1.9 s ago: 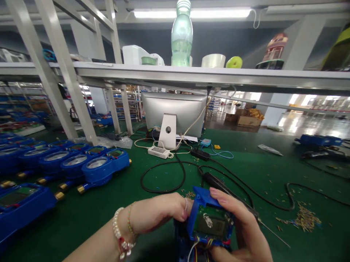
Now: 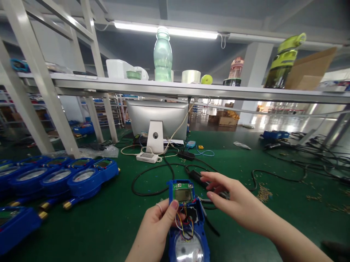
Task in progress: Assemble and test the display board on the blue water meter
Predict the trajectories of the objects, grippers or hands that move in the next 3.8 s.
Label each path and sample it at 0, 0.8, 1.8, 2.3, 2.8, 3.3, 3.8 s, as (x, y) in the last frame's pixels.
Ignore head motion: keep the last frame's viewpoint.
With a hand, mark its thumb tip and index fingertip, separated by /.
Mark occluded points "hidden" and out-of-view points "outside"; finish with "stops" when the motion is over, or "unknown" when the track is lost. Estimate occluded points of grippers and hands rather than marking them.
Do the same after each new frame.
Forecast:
LCD display board in blue plastic holder: (182, 193) (189, 201) (200, 207) (206, 211) (193, 198) (178, 191) (173, 191)
left hand: (179, 198)/(186, 211) (187, 229)/(194, 212) unknown
right hand: (210, 193)/(200, 174) (195, 218)/(180, 179) unknown

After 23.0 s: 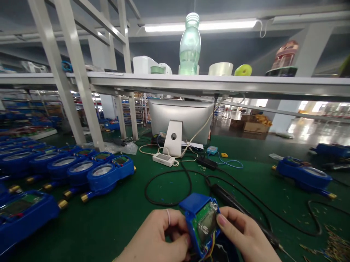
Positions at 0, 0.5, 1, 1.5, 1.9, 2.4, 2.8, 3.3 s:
LCD display board in blue plastic holder: (202, 223) (201, 217) (203, 221) (214, 241) (208, 234) (209, 231) stops
left hand: (191, 242)/(194, 246) (198, 225)/(185, 238) (195, 220)/(183, 237) (201, 240)/(186, 250) (197, 233)/(183, 248) (204, 238)/(184, 250) (206, 242)/(188, 252) (205, 249)/(194, 261)
right hand: (216, 212)/(208, 218) (213, 218)/(214, 225) (226, 230)/(225, 212) outside/(217, 196) (239, 237)/(221, 198) (231, 240)/(221, 231) (231, 249)/(221, 236) (231, 252)/(221, 237)

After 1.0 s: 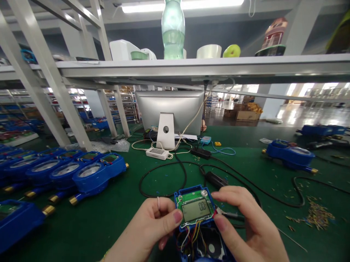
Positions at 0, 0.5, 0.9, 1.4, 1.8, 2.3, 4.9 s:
LCD display board in blue plastic holder: (195, 208) (205, 226) (199, 220) (201, 217) (202, 219) (203, 217) (203, 211)
left hand: (186, 208)/(176, 226) (191, 227)/(179, 238) (187, 221)/(176, 236) (194, 225)/(177, 238) (197, 229)/(181, 239) (197, 234)/(187, 246) unknown
right hand: (217, 214)/(215, 197) outside/(207, 183) (229, 219)/(212, 184) (222, 222)/(212, 215) (223, 231)/(213, 220) (222, 234)/(213, 221) (228, 205)/(219, 218)

